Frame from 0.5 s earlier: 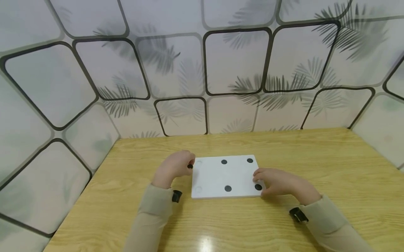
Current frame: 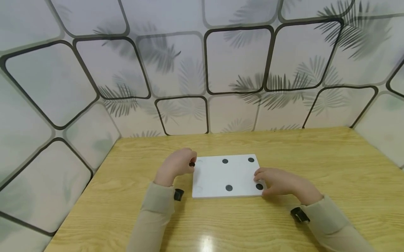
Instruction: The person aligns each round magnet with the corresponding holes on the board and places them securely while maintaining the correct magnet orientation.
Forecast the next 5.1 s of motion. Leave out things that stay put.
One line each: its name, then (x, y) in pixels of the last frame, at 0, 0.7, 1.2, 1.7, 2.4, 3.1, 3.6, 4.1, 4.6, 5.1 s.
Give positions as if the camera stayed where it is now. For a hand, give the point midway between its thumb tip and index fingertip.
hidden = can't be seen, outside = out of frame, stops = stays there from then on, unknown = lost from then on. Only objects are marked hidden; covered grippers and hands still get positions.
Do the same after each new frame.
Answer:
round black magnet: (192, 165) (194, 165) (198, 164) (201, 166) (202, 162) stops
left hand: (191, 166) (194, 167) (198, 165) (199, 167) (200, 163) stops

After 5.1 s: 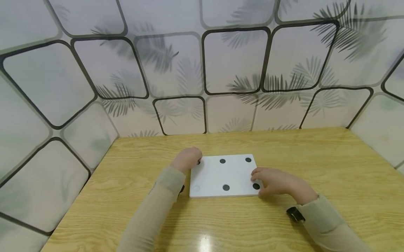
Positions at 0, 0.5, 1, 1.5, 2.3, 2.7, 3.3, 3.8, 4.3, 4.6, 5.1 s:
round black magnet: hidden hidden (164, 173) (164, 173) (166, 172) (167, 173) (176, 175) (185, 179) (193, 186) (195, 188) (198, 188)
left hand: (198, 162) (193, 164) (173, 165) (166, 169) (167, 175) (168, 176) (176, 177) (185, 180) (190, 186) (192, 189) (195, 189)

